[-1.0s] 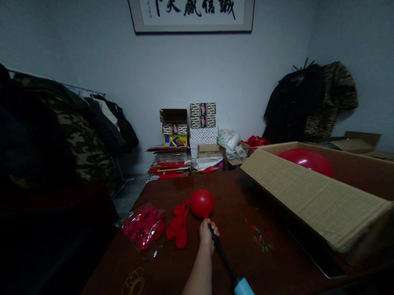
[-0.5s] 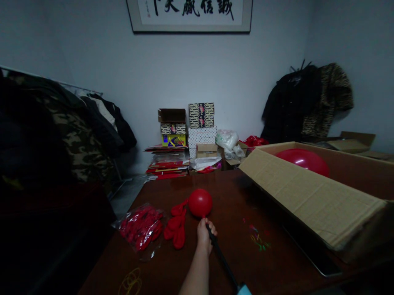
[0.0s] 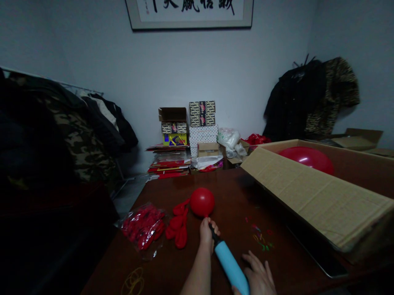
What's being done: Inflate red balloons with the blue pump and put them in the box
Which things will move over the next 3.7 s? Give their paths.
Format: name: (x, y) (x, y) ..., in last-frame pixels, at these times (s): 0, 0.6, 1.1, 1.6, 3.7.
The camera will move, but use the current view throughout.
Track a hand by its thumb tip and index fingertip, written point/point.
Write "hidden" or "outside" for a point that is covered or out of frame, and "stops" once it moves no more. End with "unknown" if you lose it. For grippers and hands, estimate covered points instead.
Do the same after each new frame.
blue hand pump: (228, 262) (234, 274) outside outside (235, 274)
right hand: (238, 287)/(240, 276) outside/(248, 286) unknown

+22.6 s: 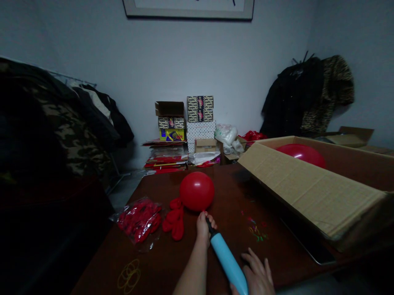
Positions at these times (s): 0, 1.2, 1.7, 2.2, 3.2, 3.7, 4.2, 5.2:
blue hand pump: (225, 256) (244, 290) outside (243, 283) (223, 248) (224, 259) (241, 283) (216, 246)

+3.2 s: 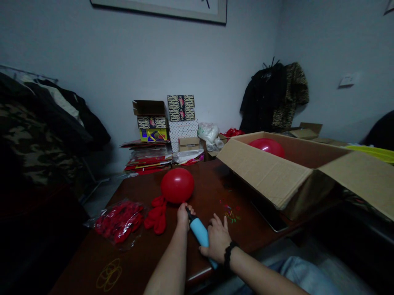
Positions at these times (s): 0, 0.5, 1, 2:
blue hand pump: (201, 234) (202, 243) (216, 259) (195, 233)
right hand: (200, 249)/(208, 232) (203, 261)/(209, 241) (229, 260)/(223, 264) (194, 243)/(199, 231)

